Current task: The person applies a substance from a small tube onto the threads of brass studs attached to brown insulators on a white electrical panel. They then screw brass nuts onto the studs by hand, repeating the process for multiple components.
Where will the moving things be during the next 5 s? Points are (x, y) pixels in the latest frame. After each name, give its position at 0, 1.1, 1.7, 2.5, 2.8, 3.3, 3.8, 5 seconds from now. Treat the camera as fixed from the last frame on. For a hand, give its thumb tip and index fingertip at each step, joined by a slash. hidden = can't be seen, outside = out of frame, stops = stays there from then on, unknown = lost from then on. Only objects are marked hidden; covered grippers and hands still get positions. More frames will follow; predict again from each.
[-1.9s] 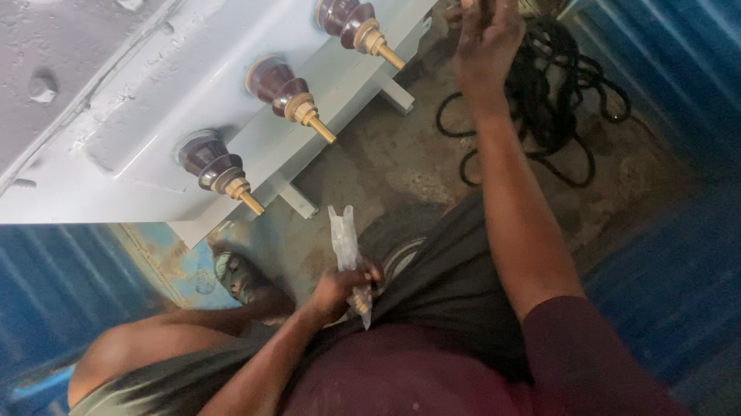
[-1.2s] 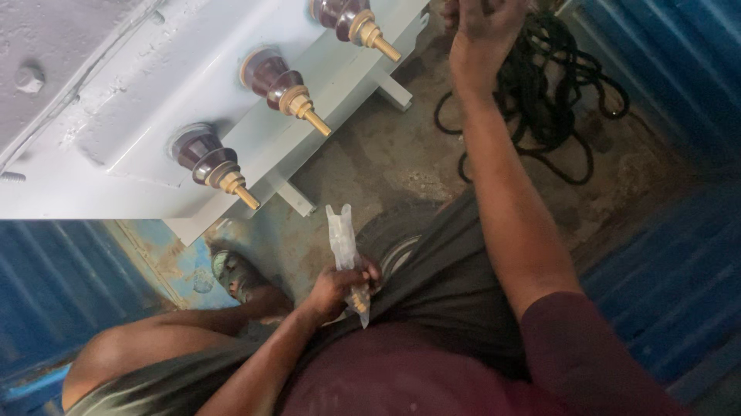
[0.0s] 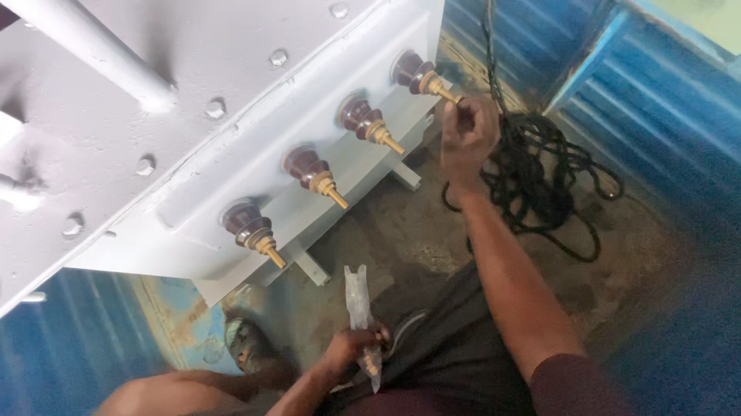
brass nut: (460, 102) (454, 102) (453, 101) (457, 99) (454, 98) (452, 95) (449, 92) (443, 84)
right hand: (450, 103)/(460, 110) (462, 117)/(510, 88) (438, 126)/(473, 97) (438, 126)/(486, 89) (441, 124)/(497, 91) (443, 122)/(493, 87) (443, 116)/(478, 85) (444, 93)/(458, 110)

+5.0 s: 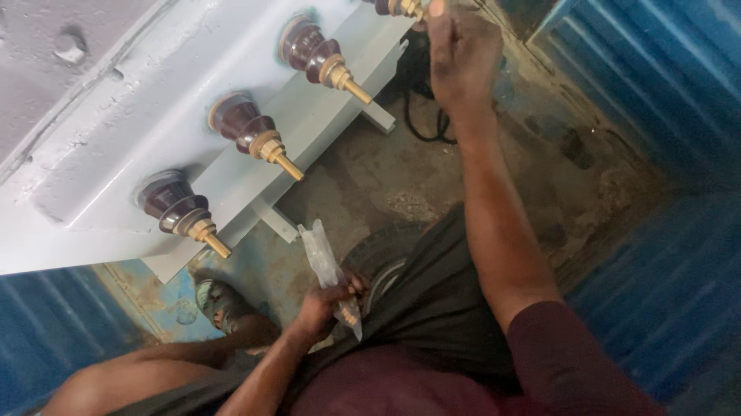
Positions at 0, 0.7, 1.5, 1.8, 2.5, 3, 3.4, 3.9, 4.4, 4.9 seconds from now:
small clear plastic bag of brass nuts: (330, 277) (327, 275) (328, 274) (327, 274) (303, 261) (284, 257) (274, 254) (280, 256) (283, 256) (288, 257)
brass nut: (421, 10) (420, 5) (416, 5) (415, 4) outside stops
brass nut: hidden hidden hidden hidden hidden (318, 250) (313, 241) (419, 74) (434, 21) (434, 17)
left hand: (349, 294)/(357, 287) (345, 294)/(353, 285) (345, 293)/(354, 284) (346, 292)/(353, 283) (331, 276)/(339, 266) (300, 257)/(309, 242) (288, 252)/(297, 246) (298, 258)/(305, 252) (305, 261)/(313, 257) (310, 262)/(317, 257)
right hand: (423, 23)/(439, 45) (415, 11)/(433, 27) (418, 21)/(435, 32) (423, 10)/(436, 28) (388, 80)/(387, 94) (327, 256)/(323, 238) (324, 252)/(314, 242) (415, 85)/(420, 82) (423, 33)/(442, 14) (427, 30)/(442, 7)

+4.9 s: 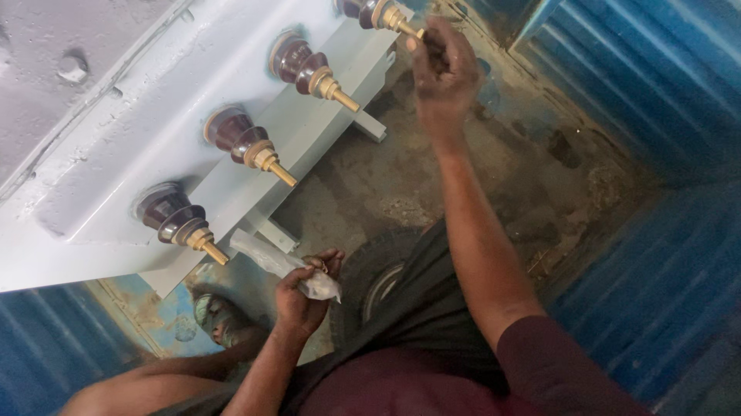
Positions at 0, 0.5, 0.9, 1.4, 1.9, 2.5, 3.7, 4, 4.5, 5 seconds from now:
small clear plastic bag of brass nuts: (288, 267) (286, 268) (287, 267) (286, 267) (297, 265) (297, 257) (307, 253) (307, 255) (314, 252) (313, 251)
brass nut: (419, 35) (418, 34) (417, 31) (416, 31) (420, 22) (423, 16) (425, 10) (431, 12) (430, 16) (423, 17)
left hand: (310, 271)/(317, 266) (308, 272)/(314, 267) (310, 272)/(316, 268) (310, 274)/(316, 268) (314, 265)/(319, 260) (319, 259)/(325, 254) (326, 259)/(334, 254) (329, 253)/(337, 247) stops
right hand: (413, 47)/(426, 25) (436, 60)/(442, 33) (415, 72)/(459, 25) (399, 67)/(440, 22) (413, 31)/(426, 18) (413, 42)/outside (415, 23)/(436, 10) (425, 26)/(437, 23) (430, 40)/(437, 41) (424, 38)/(429, 44)

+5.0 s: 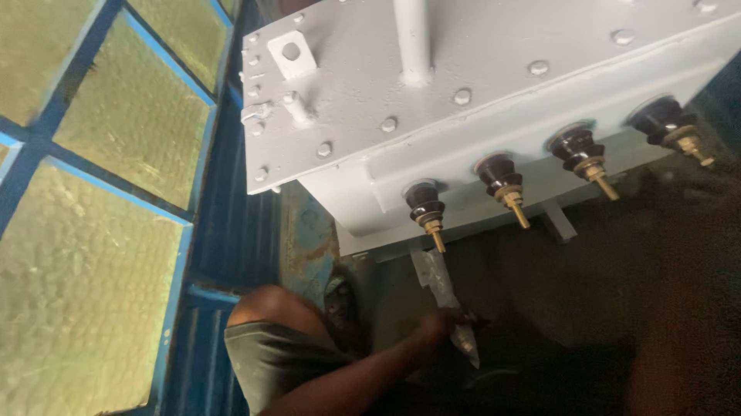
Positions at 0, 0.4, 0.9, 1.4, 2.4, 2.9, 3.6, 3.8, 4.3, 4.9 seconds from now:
small clear plastic bag of brass nuts: (449, 306) (435, 314) (431, 317) (437, 320) (430, 320) (430, 324) (436, 325) (446, 321) stops
brass nut: (706, 161) (687, 177) (680, 182) (675, 189) (672, 189) (674, 188) (684, 184) (687, 181) (695, 175) (689, 168)
left hand: (468, 318)/(479, 318) (452, 325)/(461, 327) (446, 331)/(454, 330) (451, 335)/(458, 336) (445, 341)/(453, 340) (444, 343)/(449, 342) (452, 337)/(459, 338) (461, 336)/(469, 337) stops
right hand: (698, 180)/(698, 187) (695, 173)/(684, 180) (696, 182)/(684, 184) (665, 195)/(681, 196) (649, 195)/(728, 178) (663, 186)/(678, 188) (672, 181)/(721, 171) (630, 195)/(680, 185) (669, 187)/(694, 180) (693, 181)/(687, 185)

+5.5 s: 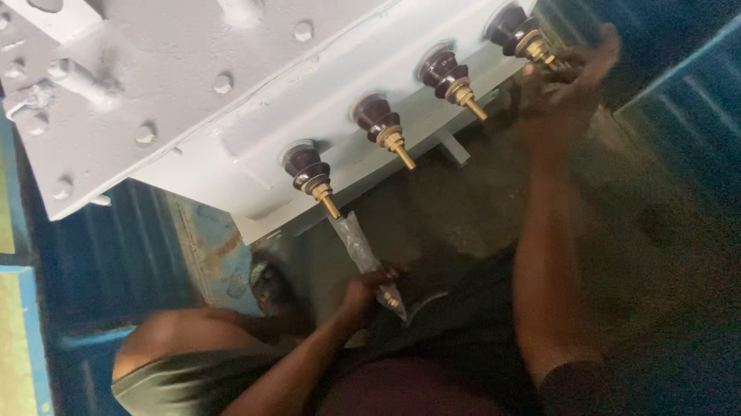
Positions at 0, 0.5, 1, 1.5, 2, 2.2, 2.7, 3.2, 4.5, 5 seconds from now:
small clear plastic bag of brass nuts: (369, 265) (370, 267) (366, 269) (368, 268) (366, 267) (368, 268) (366, 266) (366, 267) (362, 255) (344, 241)
left hand: (387, 279)/(396, 273) (385, 280)/(393, 275) (384, 286)/(392, 281) (385, 283)/(392, 279) (384, 283)/(392, 280) (385, 284)/(393, 280) (384, 285)/(391, 279) (385, 285)/(391, 279) (380, 267)/(390, 260) (360, 247)/(366, 240)
right hand: (534, 70)/(605, 38) (521, 83)/(575, 45) (535, 72)/(544, 69) (559, 60)/(550, 86) (553, 66)/(557, 67) (554, 60)/(540, 81) (554, 72)/(551, 71) (555, 58)/(539, 84) (530, 94)/(509, 114) (380, 243)/(368, 228)

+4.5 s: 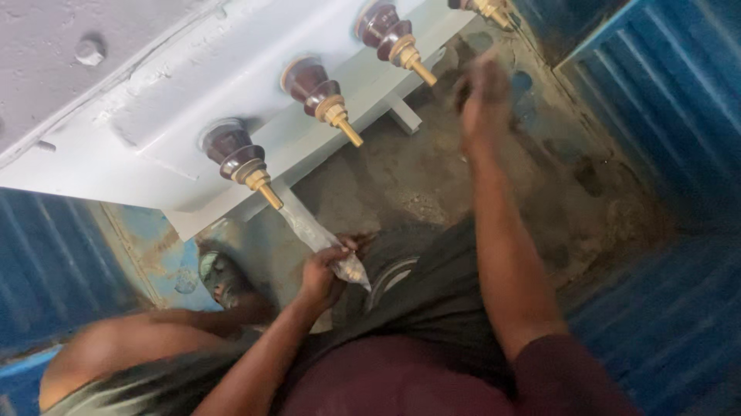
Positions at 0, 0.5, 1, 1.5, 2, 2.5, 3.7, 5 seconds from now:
small clear plastic bag of brass nuts: (324, 243) (304, 229) (302, 227) (313, 231) (321, 235) (322, 240) stops
brass nut: hidden (336, 218) (342, 196) (436, 80) (434, 72) (432, 70) (433, 69) (422, 59)
brass nut: hidden hidden (334, 225) (340, 234) (347, 244) (350, 249) stops
left hand: (344, 253)/(354, 244) (321, 234)/(326, 226) (317, 234)/(326, 226) (330, 239)/(340, 232) (338, 253)/(360, 228) (336, 260)/(366, 227) (339, 261)/(362, 229) (338, 261)/(361, 231)
right hand: (481, 63)/(461, 84) (342, 227)/(327, 214) (345, 209)/(340, 194) (429, 89)/(438, 84) (426, 82)/(439, 76) (422, 79)/(436, 59) (400, 97)/(428, 99) (408, 90)/(441, 49)

